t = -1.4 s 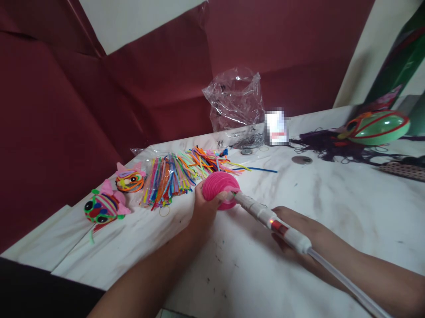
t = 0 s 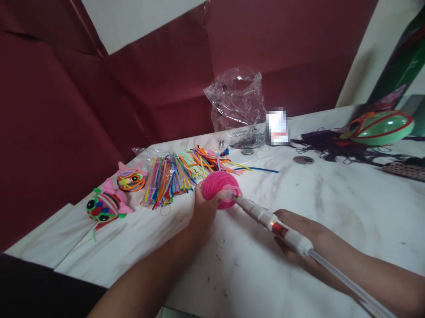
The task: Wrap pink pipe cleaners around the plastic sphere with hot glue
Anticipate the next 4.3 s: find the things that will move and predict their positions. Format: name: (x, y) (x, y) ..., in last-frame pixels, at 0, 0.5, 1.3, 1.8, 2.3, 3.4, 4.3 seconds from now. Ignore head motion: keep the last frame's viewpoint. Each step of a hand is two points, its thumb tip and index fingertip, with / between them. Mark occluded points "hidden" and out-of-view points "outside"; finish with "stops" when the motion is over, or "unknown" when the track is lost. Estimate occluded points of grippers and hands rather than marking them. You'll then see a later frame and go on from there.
right hand: (277, 240)/(284, 244) (276, 233)/(286, 245) (278, 231)/(283, 241) (276, 230)/(277, 236) (272, 233)/(282, 239) (275, 232)/(276, 236) (274, 232)/(274, 239)

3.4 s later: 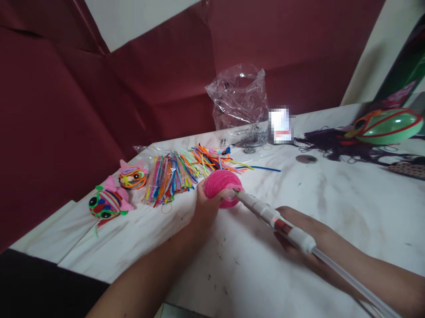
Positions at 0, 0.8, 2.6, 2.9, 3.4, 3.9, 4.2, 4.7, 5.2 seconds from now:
sphere wrapped in pink pipe cleaners: (223, 188) (224, 188) (215, 183) (218, 185) (218, 185) (221, 186) (220, 186) (223, 184) (224, 184)
left hand: (226, 188)/(209, 178) (226, 188)/(210, 178) (214, 185)/(202, 174) (220, 189)/(202, 174) (224, 192)/(202, 174) (229, 193)/(205, 174) stops

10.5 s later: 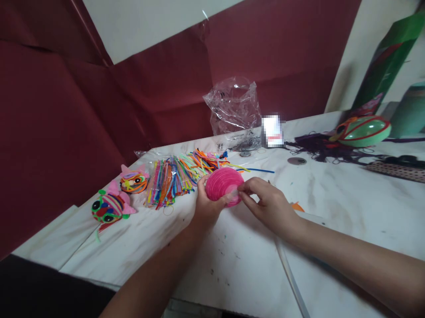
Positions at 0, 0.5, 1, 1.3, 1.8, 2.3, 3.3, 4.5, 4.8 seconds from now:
left hand: (232, 193)/(210, 176) (232, 192)/(210, 179) (228, 190)/(208, 178) (229, 191)/(209, 178) (234, 194)/(211, 179) (233, 193)/(216, 181) (223, 187)/(205, 179) (222, 186)/(206, 177) (227, 188)/(209, 177)
right hand: (242, 191)/(239, 195) (242, 194)/(240, 199) (242, 193)/(239, 196) (242, 192)/(239, 195) (243, 194)/(242, 199) (240, 197)/(237, 203) (240, 197)/(228, 195) (243, 197)/(227, 194) (241, 199)/(227, 201)

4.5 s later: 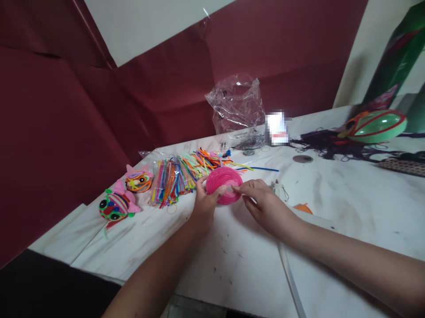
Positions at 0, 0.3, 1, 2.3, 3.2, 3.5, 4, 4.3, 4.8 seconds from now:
sphere wrapped in pink pipe cleaners: (224, 185) (223, 189) (228, 189) (231, 192) (231, 192) (230, 194) (228, 195) (229, 196) (227, 192)
left hand: (225, 185)/(208, 176) (229, 187)/(212, 176) (231, 189)/(213, 177) (231, 193)/(221, 181) (236, 198)/(223, 179) (235, 196)/(223, 181) (233, 195)/(219, 181) (233, 194)/(219, 181) (229, 189)/(217, 181)
right hand: (246, 196)/(229, 193) (244, 198)/(229, 200) (235, 194)/(237, 179) (238, 193)/(240, 185) (237, 195)/(242, 187) (237, 197)/(242, 188) (234, 199)/(239, 188) (236, 199)/(240, 188) (232, 200)/(235, 180)

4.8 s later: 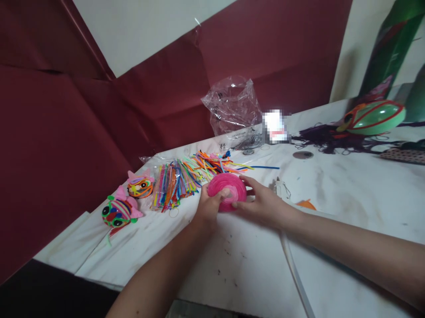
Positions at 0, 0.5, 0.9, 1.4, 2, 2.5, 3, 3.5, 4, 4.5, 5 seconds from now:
right hand: (232, 200)/(235, 180) (232, 199)/(236, 179) (237, 192)/(237, 181) (239, 193)/(239, 186) stops

